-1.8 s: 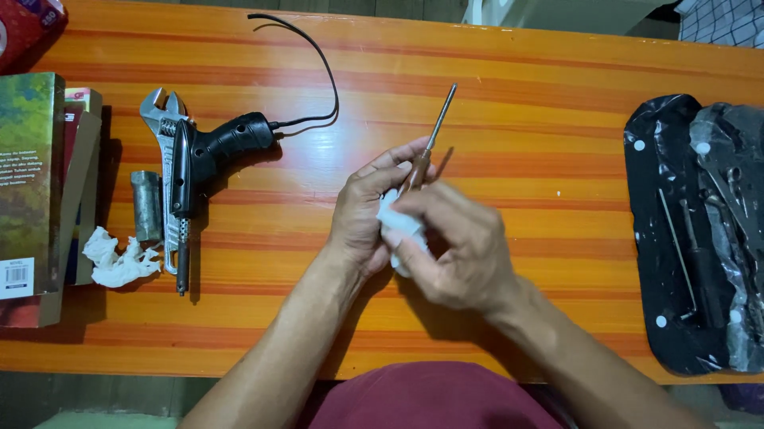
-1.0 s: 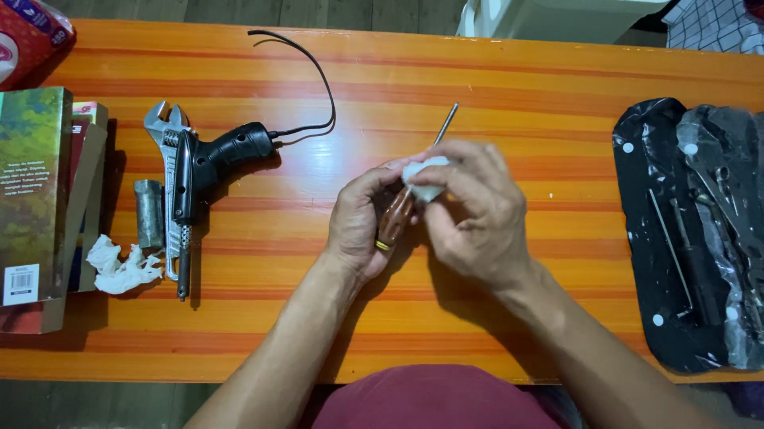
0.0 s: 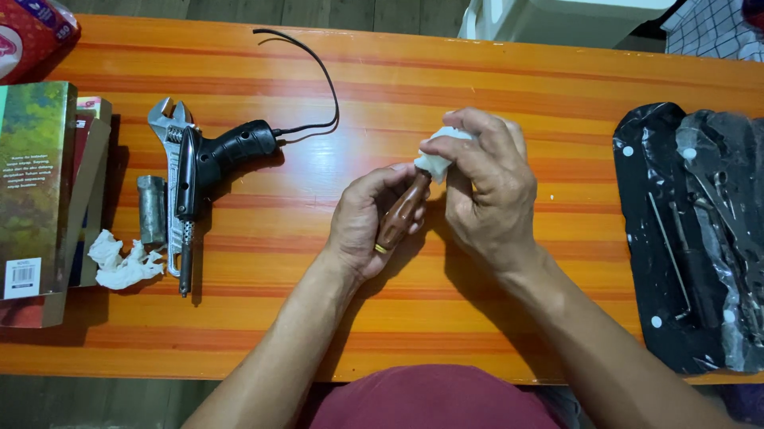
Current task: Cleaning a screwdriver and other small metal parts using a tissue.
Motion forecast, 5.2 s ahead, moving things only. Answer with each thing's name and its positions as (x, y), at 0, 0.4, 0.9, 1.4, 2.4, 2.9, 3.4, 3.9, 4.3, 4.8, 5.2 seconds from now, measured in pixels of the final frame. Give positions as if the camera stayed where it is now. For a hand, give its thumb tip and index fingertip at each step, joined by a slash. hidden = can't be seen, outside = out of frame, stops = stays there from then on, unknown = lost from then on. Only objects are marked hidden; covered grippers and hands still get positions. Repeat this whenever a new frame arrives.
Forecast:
brown-handled screwdriver: (420, 184) (413, 178) (409, 169) (418, 174) (417, 168) (418, 170) (423, 180) (419, 184) (415, 171) (418, 173) (421, 174)
white tissue: (439, 153) (460, 138) (377, 228) (448, 138) (403, 230) (427, 191) (438, 146) (427, 155) (389, 225) (443, 144) (444, 146)
left hand: (401, 166)/(420, 178) (398, 173)/(430, 165) (394, 175)/(422, 156) (399, 171)/(427, 162) (401, 168)/(420, 147) (403, 172)/(428, 150) (407, 178)/(430, 162) (408, 178)/(430, 159) (399, 170)/(421, 149) (401, 170)/(425, 153) (404, 170)/(430, 154)
right hand: (453, 163)/(429, 146) (479, 139)/(475, 123) (390, 244)/(373, 228) (463, 143)/(456, 125) (421, 229)/(401, 213) (440, 193)/(422, 182) (452, 154)/(450, 118) (444, 172)/(431, 145) (400, 244)/(389, 233) (455, 155)/(443, 144) (437, 160)/(443, 138)

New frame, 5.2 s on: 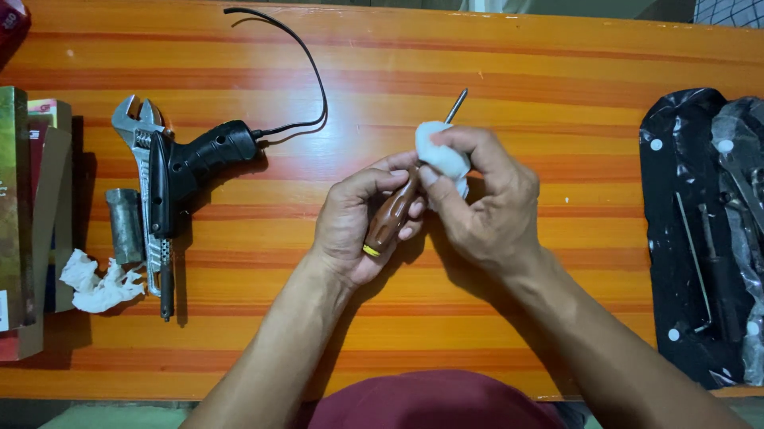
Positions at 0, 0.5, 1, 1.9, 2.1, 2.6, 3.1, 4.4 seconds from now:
white tissue: (441, 151) (390, 232) (448, 125) (387, 240) (387, 238) (431, 140) (402, 226) (432, 139)
left hand: (395, 175)/(425, 154) (389, 173)/(415, 147) (398, 179)/(423, 156) (394, 173)/(414, 154) (395, 174)/(417, 154) (403, 176)/(423, 162) (397, 176)/(417, 158) (404, 186)/(430, 175)
right hand: (432, 167)/(439, 143) (392, 264)/(385, 240) (441, 150)/(454, 124) (377, 275)/(388, 252) (376, 271)/(384, 250) (426, 168)/(436, 144) (392, 259)/(401, 234) (431, 168)/(440, 139)

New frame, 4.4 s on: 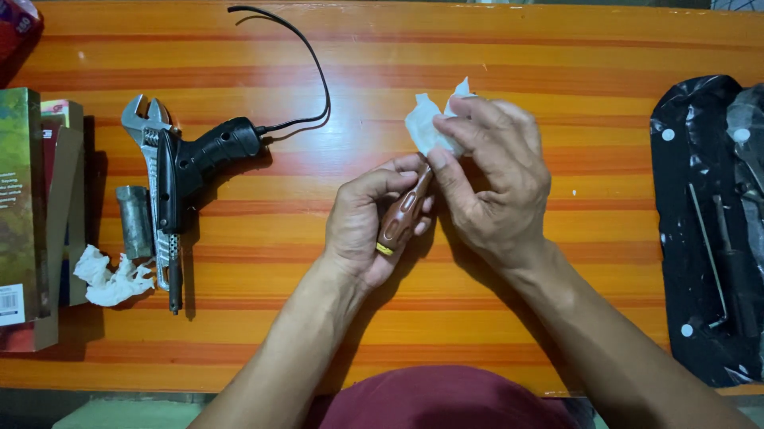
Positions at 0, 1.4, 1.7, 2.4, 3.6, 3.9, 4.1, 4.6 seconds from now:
brown-handled screwdriver: (425, 176) (430, 155) (428, 150) (424, 163) (430, 158) stops
white tissue: (433, 123) (410, 192) (404, 192) (392, 207) (412, 170) (413, 186) (401, 216) (465, 119)
left hand: (406, 172)/(432, 160) (408, 162)/(427, 150) (398, 164)/(417, 157) (398, 166)/(422, 151) (403, 159)/(419, 150) (403, 159)/(427, 145) (403, 163)/(427, 148) (414, 171)/(436, 151)
right hand: (433, 153)/(441, 123) (399, 218)/(412, 193) (399, 217)/(413, 194) (394, 246)/(399, 226) (422, 203)/(419, 185) (416, 215)/(418, 190) (390, 247)/(396, 220) (454, 147)/(470, 140)

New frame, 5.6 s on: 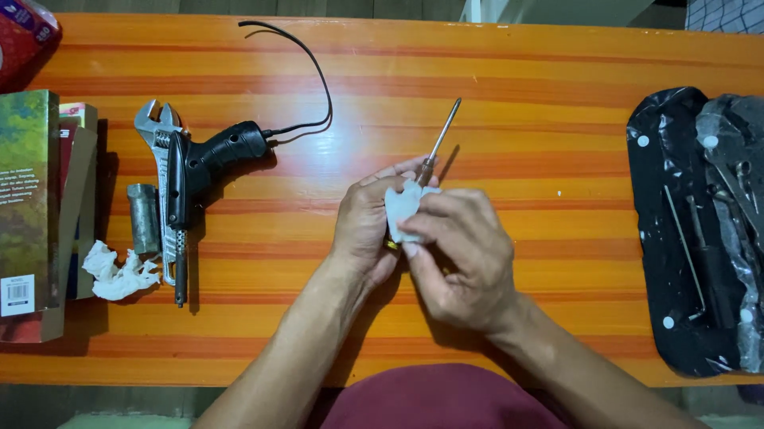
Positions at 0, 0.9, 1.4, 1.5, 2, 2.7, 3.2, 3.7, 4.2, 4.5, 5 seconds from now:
brown-handled screwdriver: (425, 173) (426, 173) (431, 182) (436, 182) (428, 181) (439, 190) (431, 195) (415, 193) (427, 188) (434, 198) (421, 182)
white tissue: (405, 211) (409, 214) (450, 135) (466, 129) (430, 186) (457, 152) (453, 159) (425, 158) (394, 224) (442, 147) (382, 218)
left hand: (403, 177)/(426, 160) (407, 178)/(427, 155) (414, 172)/(437, 166) (424, 180)/(444, 168) (410, 178)/(427, 172) (431, 187)/(446, 180) (422, 180)/(441, 181) (408, 171)/(426, 178) (410, 179)/(436, 168) (413, 188)/(445, 186) (403, 174)/(436, 163)
right hand: (414, 237)/(410, 218) (416, 239)/(422, 221) (450, 163)/(451, 143) (457, 151)/(465, 131) (411, 204)/(421, 182) (456, 161)/(454, 145) (451, 165)/(458, 150) (456, 197)/(443, 176) (401, 260)/(401, 245) (470, 167)/(465, 156) (413, 244)/(409, 231)

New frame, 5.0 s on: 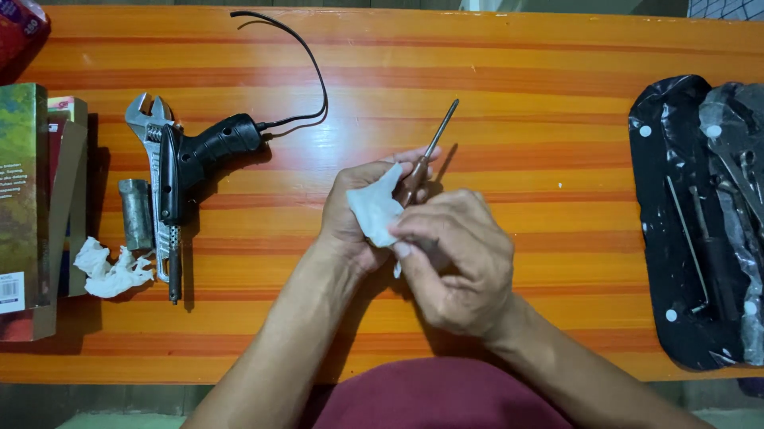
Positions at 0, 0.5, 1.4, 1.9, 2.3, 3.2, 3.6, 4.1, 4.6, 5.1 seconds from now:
brown-handled screwdriver: (418, 173) (419, 171) (418, 180) (414, 175) (410, 190) (409, 198) (408, 210) (410, 211) (419, 202) (417, 191)
white tissue: (377, 209) (396, 192) (423, 155) (401, 189) (423, 141) (399, 214) (406, 202) (412, 193) (396, 239) (394, 224)
left hand: (400, 164)/(433, 153) (393, 168)/(424, 149) (398, 162)/(418, 155) (386, 166)/(412, 147) (397, 173)/(420, 153) (388, 186)/(410, 166) (389, 193)/(421, 176) (378, 188)/(401, 207) (386, 197)/(418, 185) (388, 183)/(416, 174)
right hand: (410, 234)/(405, 221) (426, 198)/(422, 187) (428, 178)/(441, 146) (413, 198)/(430, 186) (429, 157)/(440, 143) (409, 226)/(419, 212) (414, 228)/(423, 209) (423, 216)/(431, 193) (413, 251)/(415, 234) (410, 236)/(417, 222)

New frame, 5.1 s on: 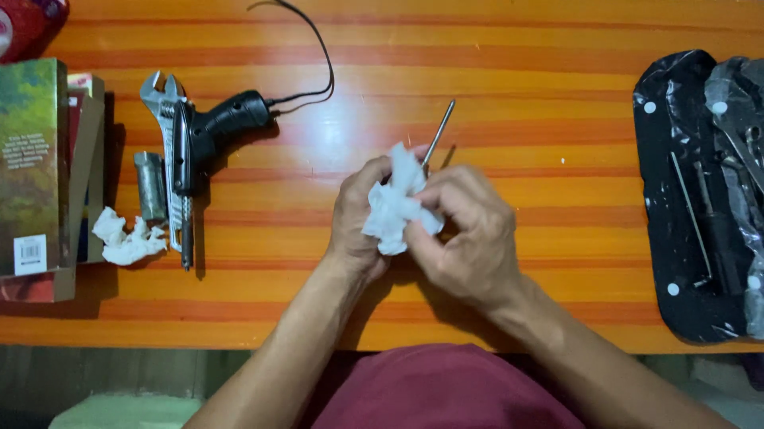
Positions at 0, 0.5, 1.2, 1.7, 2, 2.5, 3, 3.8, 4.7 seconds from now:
brown-handled screwdriver: (421, 173) (419, 188) (416, 185) (421, 181) (423, 180) (427, 181) (421, 176) (422, 169) (418, 164)
white tissue: (399, 203) (411, 176) (407, 174) (403, 196) (409, 193) (415, 192) (403, 201) (391, 205) (404, 187)
left hand: (393, 164)/(420, 156) (379, 166)/(401, 182) (383, 158)/(412, 170) (392, 164)/(419, 161) (393, 164)/(417, 166) (400, 169)/(425, 167) (393, 166)/(420, 156) (389, 139)/(430, 153) (393, 147)/(436, 151)
right hand: (414, 214)/(421, 200) (429, 194)/(435, 168) (426, 184)/(426, 164) (418, 209)/(419, 186) (423, 211)/(429, 171) (427, 205)/(432, 173) (419, 214)/(424, 182) (407, 208)/(393, 197) (424, 199)/(419, 173)

